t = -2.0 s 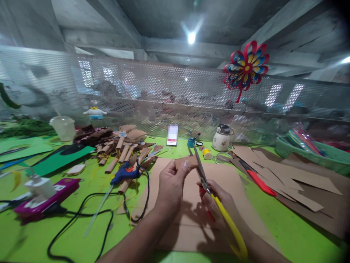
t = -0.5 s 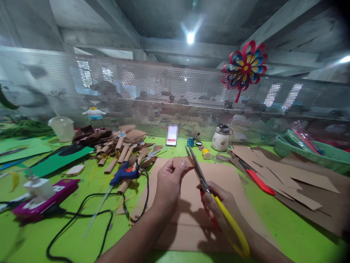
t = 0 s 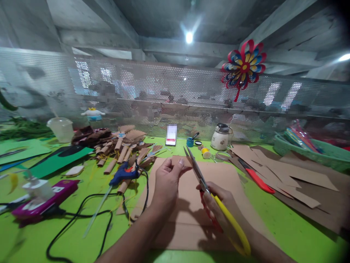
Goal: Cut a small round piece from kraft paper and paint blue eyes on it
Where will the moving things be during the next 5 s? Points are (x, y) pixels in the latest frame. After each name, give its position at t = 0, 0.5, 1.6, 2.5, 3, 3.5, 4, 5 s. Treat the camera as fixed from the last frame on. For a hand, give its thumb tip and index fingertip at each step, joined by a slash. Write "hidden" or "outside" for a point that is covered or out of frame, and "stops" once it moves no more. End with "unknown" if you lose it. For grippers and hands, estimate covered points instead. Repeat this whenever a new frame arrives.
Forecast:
left hand: (183, 158)/(185, 158) (185, 158)/(187, 160) (187, 159)/(189, 161) (185, 158)/(187, 159) (184, 157)/(186, 158) (183, 156)/(185, 157) (181, 155)/(184, 155) (192, 164)/(194, 168)

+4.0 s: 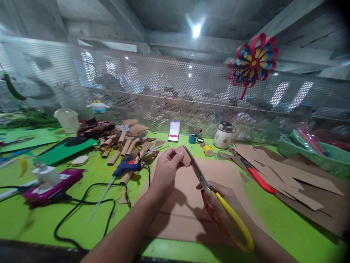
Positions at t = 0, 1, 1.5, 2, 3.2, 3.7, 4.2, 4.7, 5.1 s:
scissors with red and yellow handles: (209, 189) (211, 185) (211, 185) (211, 186) (212, 188) (212, 188) (212, 188) (213, 187) (212, 182)
small round kraft paper piece: (185, 157) (192, 156) (193, 158) (192, 158) (189, 160) (188, 161) (186, 160) (185, 160) (195, 164)
left hand: (184, 149)/(186, 150) (195, 159)/(196, 163) (196, 159)/(198, 165) (195, 159)/(197, 165) (191, 158)/(191, 164) (190, 156)/(191, 163) (189, 156)/(190, 162) (187, 155)/(188, 160) (197, 161)/(200, 168)
right hand: (202, 188)/(198, 194) (203, 187)/(199, 184) (204, 186)/(198, 184) (204, 186)/(199, 189) (205, 190)/(200, 189) (205, 189)/(200, 190) (205, 189)/(201, 190) (206, 185)/(202, 192) unknown

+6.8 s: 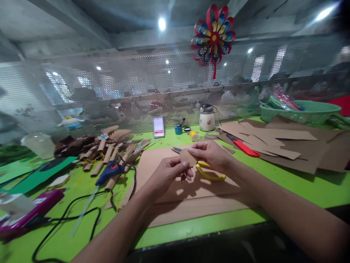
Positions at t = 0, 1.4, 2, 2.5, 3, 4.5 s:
small round kraft paper piece: (187, 158) (185, 160) (184, 162) (185, 158) (162, 146) (185, 160)
left hand: (189, 163)/(191, 168) (184, 159)/(186, 159) (183, 158)/(185, 158) (182, 156)/(185, 157) (162, 144)/(163, 143) (184, 154)/(185, 154)
right hand: (188, 151)/(192, 156) (185, 158)/(194, 165) (187, 166)/(194, 169) (187, 161)/(194, 166) (180, 173)/(180, 171) (203, 163)/(203, 159)

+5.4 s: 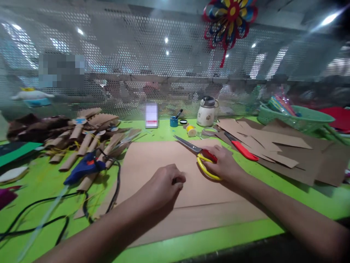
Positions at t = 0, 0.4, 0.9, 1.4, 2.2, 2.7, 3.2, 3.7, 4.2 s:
scissors with red and yellow handles: (199, 152) (198, 155) (226, 136) (229, 141) (226, 138) (226, 140) stops
small blue paint jar: (174, 121) (174, 121) (174, 121) (174, 121) (174, 121) (174, 121) (171, 124) (198, 134) (208, 156)
left hand: (187, 183)/(184, 185) (182, 184)/(182, 190) (188, 188)/(184, 192) (187, 186)/(182, 193) (187, 188)/(184, 182) (184, 191)/(182, 188) (186, 190)/(183, 186) (182, 195)/(184, 194) (184, 196)/(188, 197)
right hand: (204, 161)/(202, 152) (199, 164)/(197, 154) (222, 140)/(224, 134) (228, 145)/(231, 141) (226, 140)/(227, 135) (176, 121)/(178, 118) (169, 122)/(171, 119) (195, 134)/(195, 116) (210, 159)/(207, 136)

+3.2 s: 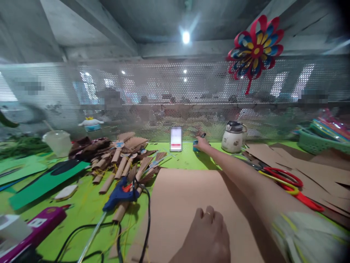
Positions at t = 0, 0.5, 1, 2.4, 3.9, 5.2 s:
small blue paint jar: (196, 146) (232, 162) (253, 195) (182, 214) stops
black pen with blue-painted tip: (202, 136) (202, 136) (202, 136) (202, 136) (257, 182) (258, 196)
left hand: (225, 237)/(220, 230) (224, 247)/(225, 245) (229, 249)/(232, 252) outside outside/(241, 251) (236, 241)/(231, 242)
right hand: (195, 144)/(196, 141) (229, 162)/(228, 142) (256, 200)/(247, 168) (192, 229)/(174, 198) (271, 176)/(268, 181) (265, 179)/(272, 192)

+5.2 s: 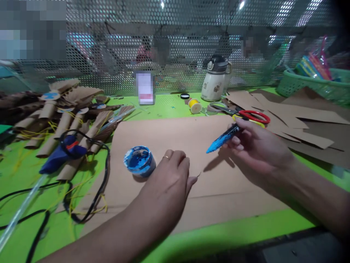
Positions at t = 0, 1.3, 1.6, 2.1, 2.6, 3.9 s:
small round kraft paper piece: (196, 176) (200, 192) (208, 218) (208, 222) (209, 219) hidden
black pen with blue-painted tip: (224, 138) (244, 140) (240, 126) (142, 143) (159, 143) (159, 143)
stack of large kraft paper sheets: (183, 164) (183, 164) (183, 164) (183, 164) (181, 159) (181, 133)
left hand: (195, 176)/(191, 177) (194, 179)/(194, 185) (206, 206)/(202, 213) (208, 214)/(204, 217) (203, 210)/(203, 213) (198, 193)/(195, 199)
right hand: (233, 117)/(238, 129) (240, 108)/(239, 124) (215, 71)/(214, 106) (123, 141)/(139, 145) (178, 128)/(177, 124) (175, 108)/(174, 105)

